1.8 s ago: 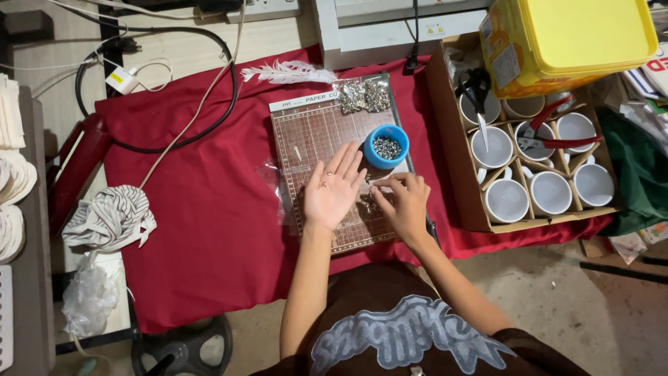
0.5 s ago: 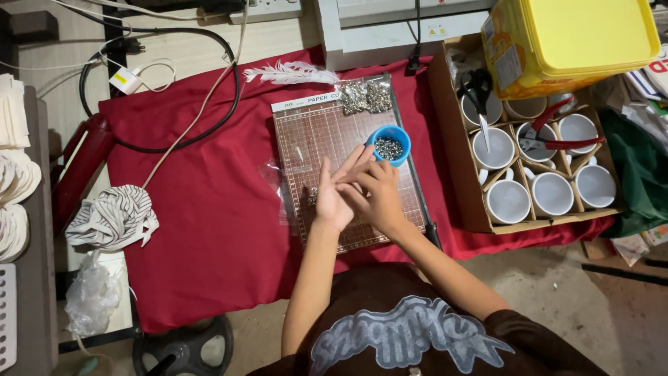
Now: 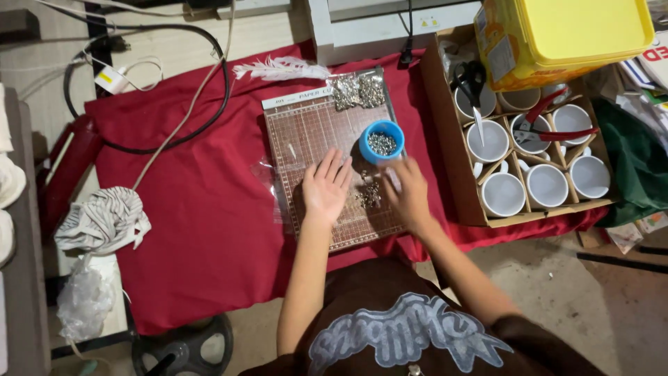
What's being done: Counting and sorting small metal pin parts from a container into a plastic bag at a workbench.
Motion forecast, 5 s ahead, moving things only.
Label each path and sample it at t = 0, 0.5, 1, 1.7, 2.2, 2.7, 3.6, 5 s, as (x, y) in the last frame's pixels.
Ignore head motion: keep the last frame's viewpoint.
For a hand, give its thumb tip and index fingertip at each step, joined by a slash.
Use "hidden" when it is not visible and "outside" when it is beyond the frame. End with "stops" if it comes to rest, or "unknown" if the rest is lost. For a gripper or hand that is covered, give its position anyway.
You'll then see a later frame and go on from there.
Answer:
handful of small silver metal pin parts: hidden hidden hidden (383, 139) (349, 162) (339, 173) (325, 170) (327, 169)
left hand: (315, 163)/(334, 148) (329, 159)/(350, 146) (326, 156)/(345, 141) (332, 136)/(352, 123) (340, 152)/(344, 158) (337, 150)/(347, 147) (316, 149)/(337, 131) (320, 148)/(336, 130)
right hand: (385, 176)/(383, 164) (377, 144)/(373, 142) (380, 142)/(376, 142) (386, 148)/(377, 139) (349, 175)/(338, 169) (351, 169)/(335, 166) (341, 179)/(342, 166) (376, 192)/(380, 185)

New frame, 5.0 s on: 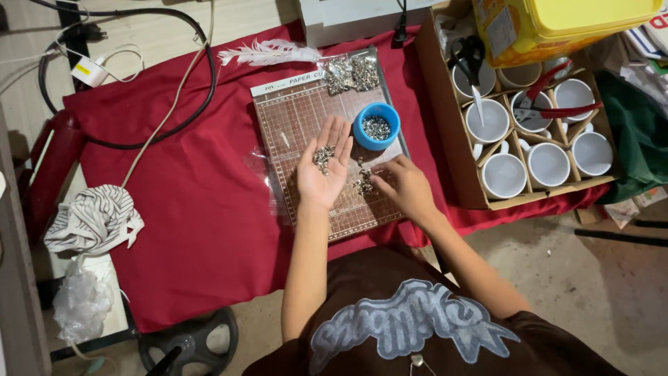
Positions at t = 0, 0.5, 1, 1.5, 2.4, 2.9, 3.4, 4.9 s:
handful of small silver metal pin parts: (323, 158) (329, 160) (324, 157) (337, 156) (333, 159) (338, 159) (326, 158) (328, 160)
left hand: (313, 137)/(329, 117) (319, 139)/(341, 119) (315, 137)/(334, 118) (329, 135)/(352, 116) (324, 138)/(347, 117) (331, 138)/(352, 116) (316, 137)/(336, 115) (322, 141)/(344, 124)
right hand: (375, 179)/(378, 171) (342, 159)/(344, 147) (367, 181)/(369, 173) (349, 154)/(352, 146) (345, 159)/(348, 149) (373, 153)/(373, 149) (364, 171)/(362, 158) (363, 178)/(366, 173)

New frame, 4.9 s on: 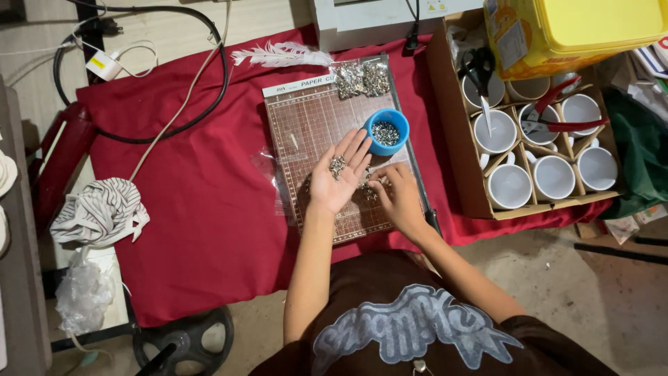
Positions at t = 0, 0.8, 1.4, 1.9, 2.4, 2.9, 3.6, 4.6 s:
handful of small silver metal pin parts: (337, 165) (304, 164) (318, 161) (323, 161) (326, 163) (343, 161) (343, 166) (334, 164)
left hand: (332, 145)/(355, 129) (295, 143)/(312, 120) (307, 142)/(325, 118) (316, 143)/(331, 120) (317, 143)/(334, 122) (335, 145)/(359, 126) (337, 147)/(358, 129) (327, 147)/(347, 128)
right hand: (372, 184)/(375, 179) (357, 187)/(362, 181) (335, 180)/(341, 171) (374, 188)/(377, 177) (367, 185)/(370, 175) (342, 182)/(346, 174) (369, 180)/(373, 174) (371, 186)/(374, 177)

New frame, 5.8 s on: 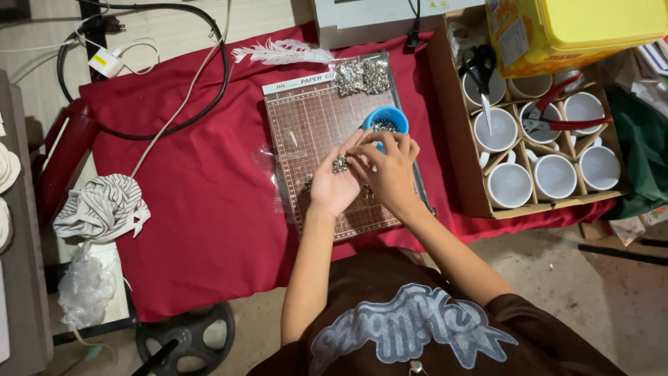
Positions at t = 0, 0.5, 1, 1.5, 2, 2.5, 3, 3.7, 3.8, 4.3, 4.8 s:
handful of small silver metal pin parts: (340, 164) (337, 164) (339, 164) (334, 162) (339, 166) (337, 163) (337, 163) (336, 166) (337, 166) (327, 165) (333, 165)
left hand: (336, 145)/(362, 130) (333, 145)/(356, 127) (333, 145)/(358, 128) (330, 145)/(352, 127) (335, 146)/(358, 129) (333, 144)/(356, 125) (333, 144)/(356, 126) (333, 145)/(355, 126) (333, 145)/(356, 126) (323, 147)/(342, 128) (331, 147)/(351, 128)
right hand: (352, 160)/(354, 151) (385, 169)/(390, 162) (355, 169)/(362, 158) (377, 178)/(378, 169) (350, 165)/(353, 156) (378, 184)/(381, 175) (349, 168)/(352, 157) (371, 187)/(374, 177) (357, 183)/(360, 174) (372, 187)/(374, 178) (339, 179)/(345, 167)

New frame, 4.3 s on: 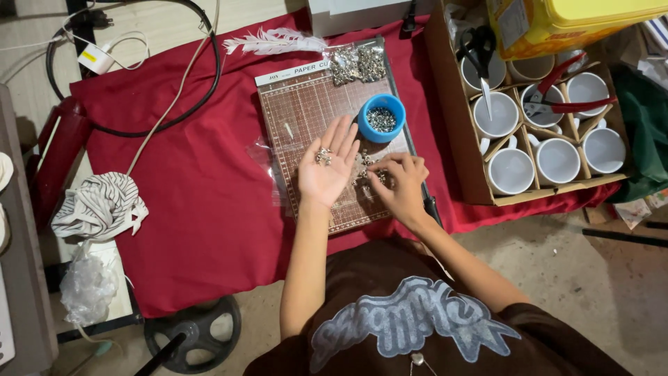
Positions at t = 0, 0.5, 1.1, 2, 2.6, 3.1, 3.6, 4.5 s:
right hand: (370, 177)/(372, 168) (336, 170)/(342, 157) (373, 179)/(375, 167) (360, 163)/(363, 155) (337, 163)/(344, 153) (367, 175)/(374, 168) (331, 170)/(338, 160) (365, 176)/(370, 165)

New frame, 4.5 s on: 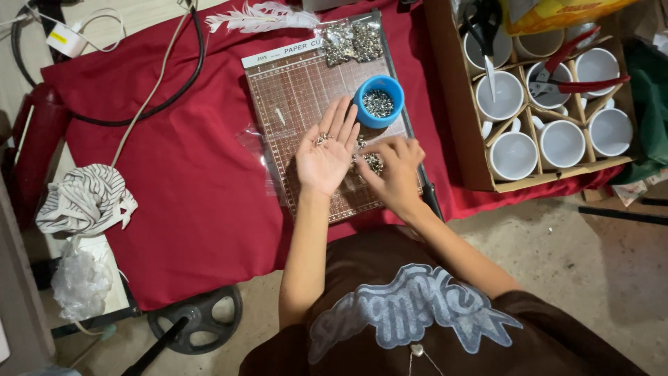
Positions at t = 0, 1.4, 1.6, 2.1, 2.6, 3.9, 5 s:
left hand: (317, 124)/(338, 97) (316, 121)/(349, 101) (315, 121)/(347, 100) (306, 121)/(332, 98) (323, 121)/(352, 99) (306, 124)/(329, 101) (311, 125)/(338, 104)
right hand: (360, 164)/(366, 152) (338, 147)/(342, 135) (337, 145)/(341, 134) (378, 162)/(379, 153) (347, 146)/(350, 135) (365, 157)/(368, 148) (347, 152)/(350, 138)

